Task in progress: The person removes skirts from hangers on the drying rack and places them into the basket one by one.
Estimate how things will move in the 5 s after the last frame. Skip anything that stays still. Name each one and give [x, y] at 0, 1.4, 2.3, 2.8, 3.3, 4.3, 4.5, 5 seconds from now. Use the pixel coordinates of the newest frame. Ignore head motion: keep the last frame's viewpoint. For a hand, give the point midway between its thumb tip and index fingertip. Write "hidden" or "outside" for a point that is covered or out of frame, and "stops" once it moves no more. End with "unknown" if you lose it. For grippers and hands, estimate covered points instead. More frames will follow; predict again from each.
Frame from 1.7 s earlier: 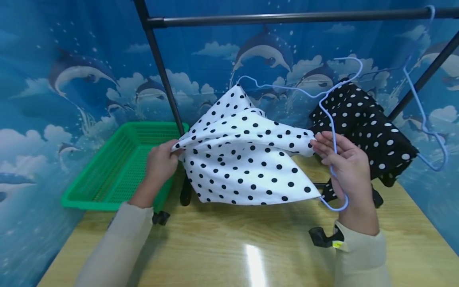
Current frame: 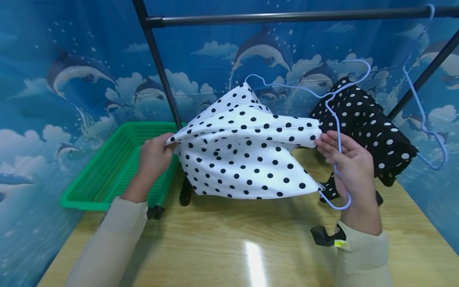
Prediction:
white polka-dot skirt: [240, 148] [242, 148] [243, 147] [244, 147] [246, 146] [248, 149] [238, 167] [205, 180]
light blue wire hanger: [327, 102] [331, 103] [332, 102] [334, 103] [334, 102] [340, 103] [342, 103] [337, 104]
left hand: [176, 139] [175, 141] [173, 140] [174, 139] [175, 139] [172, 133] [172, 129] [167, 115]

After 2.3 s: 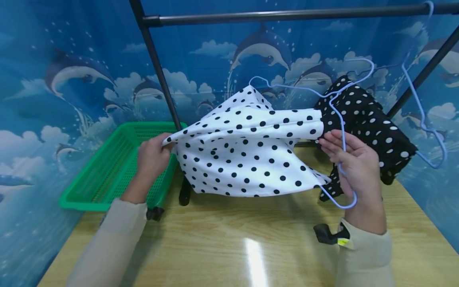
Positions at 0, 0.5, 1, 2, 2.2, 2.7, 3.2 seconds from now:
white polka-dot skirt: [242, 147] [243, 146] [245, 146] [247, 148] [237, 166] [204, 180] [193, 168]
light blue wire hanger: [331, 101] [332, 102] [333, 101] [338, 101] [341, 102] [336, 103] [333, 104]
left hand: [172, 139] [173, 139] [174, 139] [170, 132] [170, 129] [166, 115] [153, 105]

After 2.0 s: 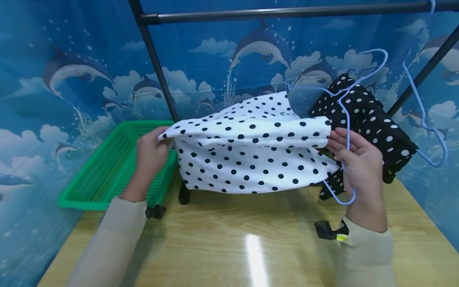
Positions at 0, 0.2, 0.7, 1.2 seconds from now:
white polka-dot skirt: [247, 147] [238, 165] [204, 179] [193, 167]
left hand: [171, 131] [171, 127] [166, 114] [153, 104]

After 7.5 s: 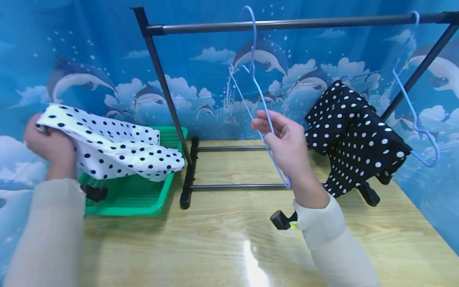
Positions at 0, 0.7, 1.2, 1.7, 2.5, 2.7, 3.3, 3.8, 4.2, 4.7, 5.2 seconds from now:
white polka-dot skirt: hidden hidden [138, 173] [146, 173] [150, 176] [150, 176] stops
light blue wire hanger: [254, 78] [254, 73] [244, 71] [234, 76] [213, 77] [205, 76] [190, 75] [189, 80] stops
right hand: [262, 122] [261, 113] [252, 111] [243, 114] [226, 114] [218, 110] [203, 106] [202, 109] [205, 112] [212, 109] [228, 107]

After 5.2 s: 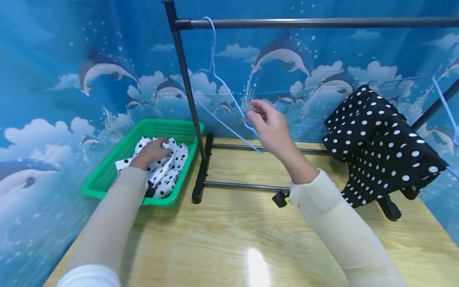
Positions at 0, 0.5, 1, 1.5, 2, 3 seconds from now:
left hand: [167, 146] [168, 147] [178, 156] [177, 151] [173, 124] [179, 95]
right hand: [249, 105] [254, 108] [257, 111] [265, 114] [280, 113] [331, 100]

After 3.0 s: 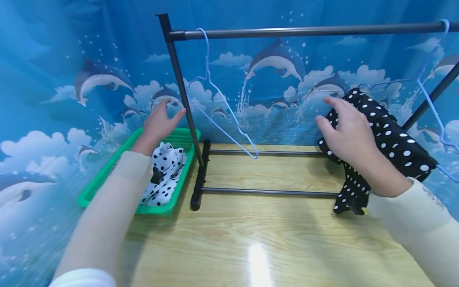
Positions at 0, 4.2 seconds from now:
left hand: [175, 103] [190, 107]
right hand: [322, 104] [426, 126]

